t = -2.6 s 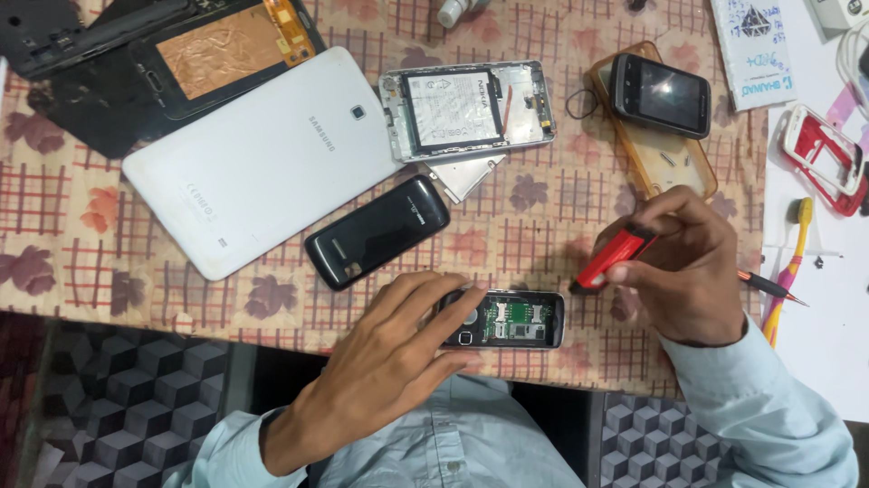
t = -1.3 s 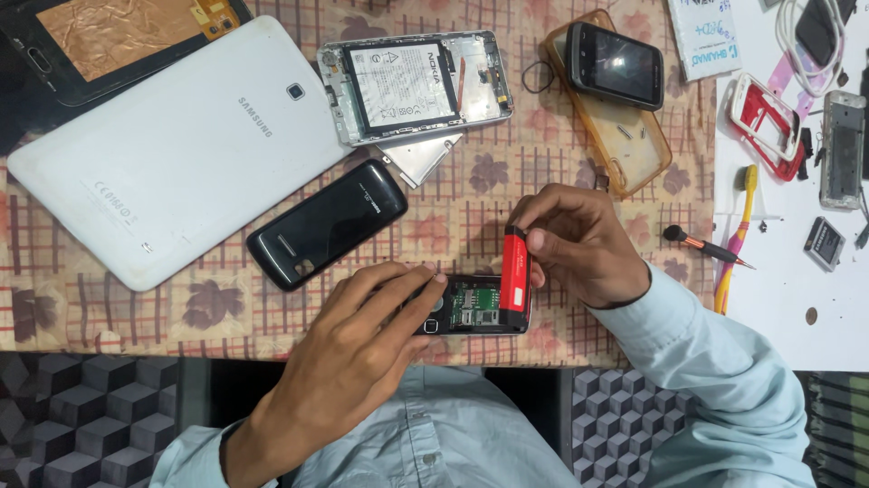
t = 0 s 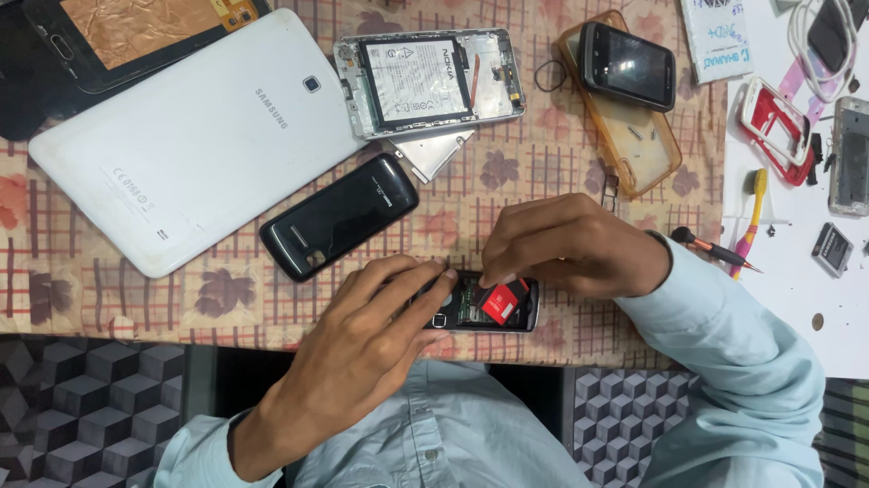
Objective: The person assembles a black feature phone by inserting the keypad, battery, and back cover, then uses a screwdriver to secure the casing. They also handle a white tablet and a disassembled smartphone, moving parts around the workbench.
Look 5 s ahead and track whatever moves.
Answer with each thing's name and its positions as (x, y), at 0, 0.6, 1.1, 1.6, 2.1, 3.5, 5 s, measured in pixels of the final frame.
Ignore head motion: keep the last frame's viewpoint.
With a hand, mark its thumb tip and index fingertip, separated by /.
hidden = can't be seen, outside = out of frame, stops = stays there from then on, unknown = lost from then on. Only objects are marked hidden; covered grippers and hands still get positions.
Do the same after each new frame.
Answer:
red and black phone battery: (504, 300) (481, 315) (470, 325) (485, 312) (491, 309) (487, 307) (503, 274)
black feature phone with open back: (478, 302) (471, 306) (461, 304) (462, 306) (470, 306) (472, 305) (495, 277)
left hand: (432, 337)/(444, 277) (427, 337)/(435, 272) (422, 339)/(437, 276) (406, 344)/(439, 284) (419, 347)/(443, 285) (412, 344)/(438, 283) (481, 294)/(474, 262)
right hand: (512, 277)/(487, 279) (487, 336)/(460, 293) (478, 322)/(462, 291) (460, 338)/(466, 299) (476, 345)/(472, 303) (522, 336)/(518, 305) (504, 285)/(519, 258)

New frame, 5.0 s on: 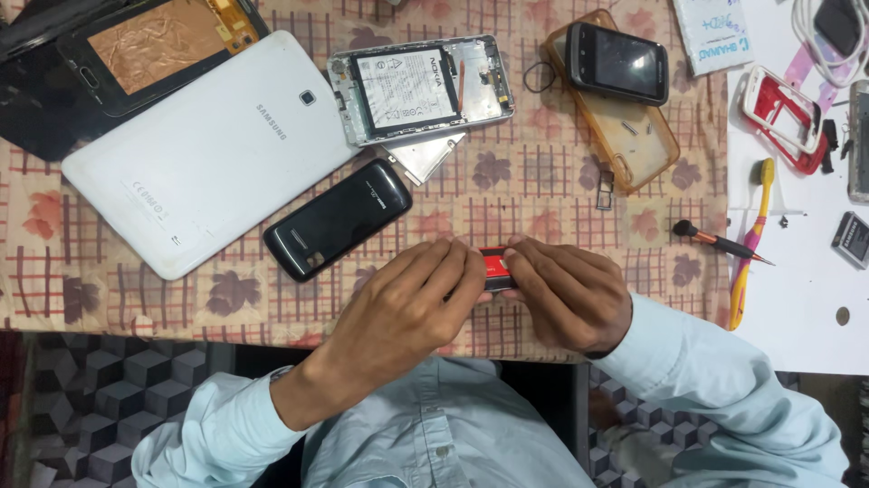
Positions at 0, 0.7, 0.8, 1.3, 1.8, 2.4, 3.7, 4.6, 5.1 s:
red and black phone battery: (496, 266) (486, 281) stops
black feature phone with open back: (489, 270) (475, 278) (473, 278) (469, 279) (468, 280) (468, 279) (465, 279) (473, 276) (473, 276)
orange and black screwdriver: (722, 243) (722, 243) (722, 243) (722, 243) (721, 237) (704, 246) (593, 139) (582, 209) (590, 220)
left hand: (475, 286)/(468, 255) (441, 319)/(431, 261) (437, 320)/(427, 263) (437, 315)/(433, 253) (438, 318)/(443, 254) (439, 318)/(443, 256) (443, 326)/(438, 256) (496, 297)/(477, 266) (482, 288)/(485, 274)
right hand: (500, 277)/(510, 249) (509, 311)/(510, 270) (506, 309)/(507, 271) (502, 315)/(497, 265) (731, 230)/(739, 189) (698, 243)/(734, 206) (599, 125)/(647, 85) (615, 203)/(694, 168) (630, 220)/(715, 175)

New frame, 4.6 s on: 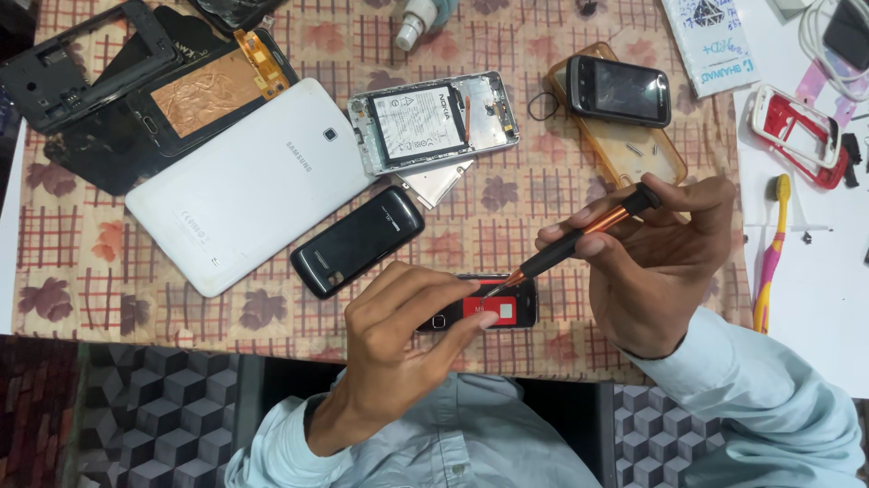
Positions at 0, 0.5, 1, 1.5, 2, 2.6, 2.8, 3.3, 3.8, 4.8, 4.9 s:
orange and black screwdriver: (573, 241) (581, 250) (586, 273) (580, 271) (581, 271) (626, 267) (616, 266) (604, 263) (592, 266) (582, 270) (576, 261)
left hand: (490, 318)/(471, 291) (478, 311)/(477, 297) (474, 315)/(471, 302) (474, 314)/(471, 303) (481, 307)/(479, 290) (469, 341)/(464, 285) (464, 341)/(463, 285) (466, 341)/(464, 287) stops
right hand: (590, 233)/(652, 201) (603, 247)/(669, 206) (603, 268)/(679, 233) (587, 272)/(674, 224) (586, 271)/(673, 232) (629, 277)/(691, 239) (619, 279)/(665, 230) (607, 276)/(645, 223) (594, 277)/(625, 234) (580, 278)/(581, 241) (571, 270)/(595, 236)

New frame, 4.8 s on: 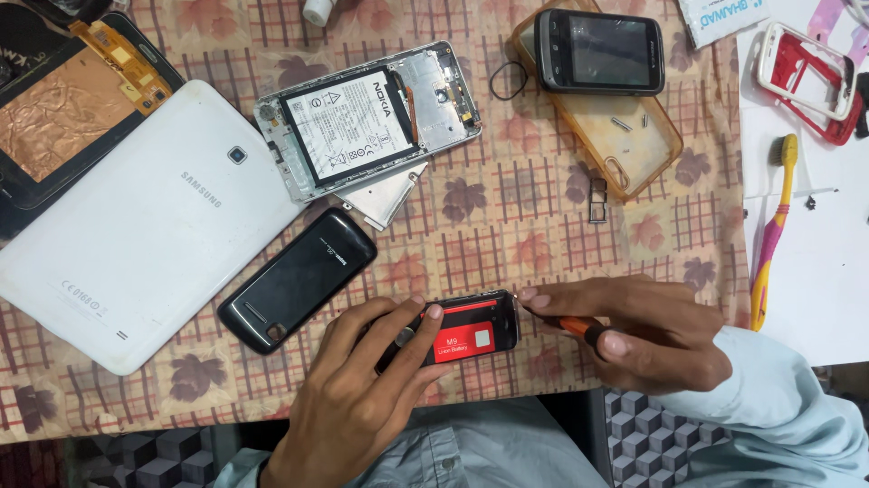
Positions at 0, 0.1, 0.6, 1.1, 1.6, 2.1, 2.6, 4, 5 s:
orange and black screwdriver: (566, 323) (559, 312) (613, 236) (544, 265) (574, 298) (572, 444) (576, 442) (530, 460) (603, 385)
left hand: (433, 381)/(431, 321) (436, 378)/(431, 318) (436, 374)/(428, 316) (439, 374)/(431, 315) (443, 379)/(433, 314) (483, 405)/(486, 398) (476, 434)/(473, 425) (455, 404)/(456, 397) (486, 408)/(486, 400)
right hand: (563, 321)/(566, 311) (552, 313)/(585, 302) (604, 244)/(601, 197) (516, 293)/(526, 270) (530, 314)/(531, 303) (525, 418)/(531, 413) (546, 451)/(532, 417) (524, 482)/(556, 398) (591, 384)/(688, 371)

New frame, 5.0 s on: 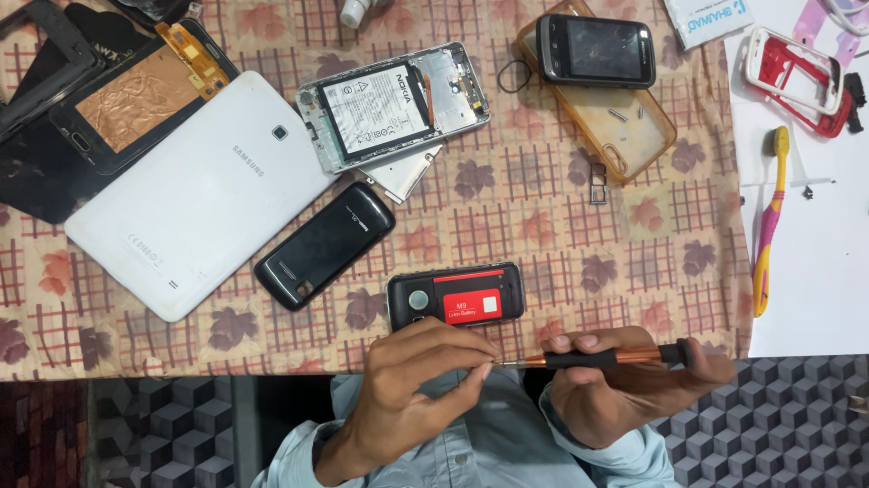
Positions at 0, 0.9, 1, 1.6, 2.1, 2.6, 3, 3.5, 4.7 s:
orange and black screwdriver: (597, 358) (594, 353) (594, 353) (593, 352) (591, 350) (617, 339) (610, 351) (601, 355) (565, 348)
left hand: (485, 369)/(484, 358) (483, 365)/(484, 353) (482, 366)/(484, 354) (483, 366)/(485, 354) (488, 374)/(485, 350) (449, 333)/(434, 289) (449, 334)/(436, 291) (449, 336)/(438, 295) (451, 342)/(439, 299)
right hand: (585, 355)/(679, 343) (582, 353)/(669, 342) (582, 354)/(669, 341) (581, 353)/(668, 342) (582, 355)/(668, 337) (589, 335)/(671, 337) (672, 369)/(625, 324) (671, 370)/(599, 340) (524, 337)/(612, 361)

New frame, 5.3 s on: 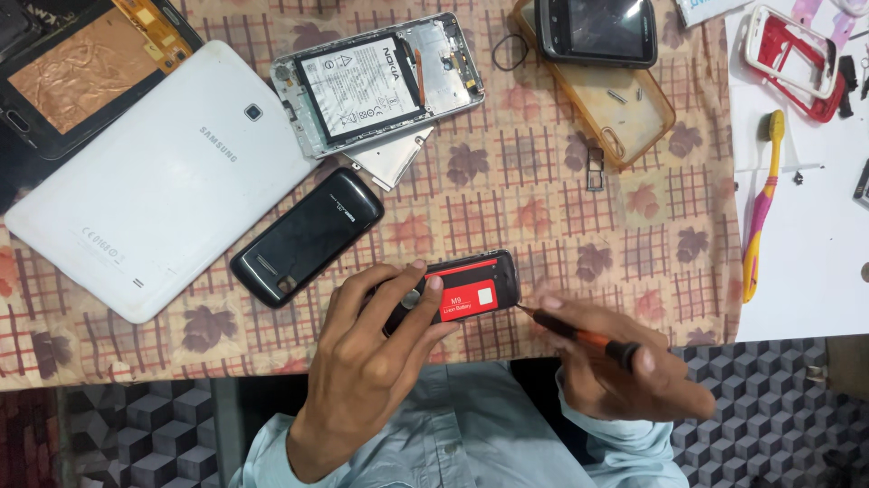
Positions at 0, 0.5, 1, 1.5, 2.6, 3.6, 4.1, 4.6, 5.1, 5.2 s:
orange and black screwdriver: (577, 335) (561, 354) (558, 359) (577, 334) (575, 336) (580, 322) (578, 338) (584, 330) (590, 319) (580, 329)
left hand: (443, 335)/(433, 288) (445, 335)/(434, 289) (446, 337)/(435, 291) (444, 335)/(435, 286) (445, 337)/(434, 284) (446, 334)/(431, 283) (437, 351)/(414, 291) (429, 346)/(413, 294) stops
right hand: (553, 338)/(631, 349) (522, 324)/(607, 361) (512, 321)/(597, 373) (532, 315)/(620, 348) (558, 353)/(629, 363) (529, 322)/(629, 340) (537, 314)/(625, 349) (573, 326)/(638, 345) (567, 317)/(647, 325) (559, 315)/(642, 324)

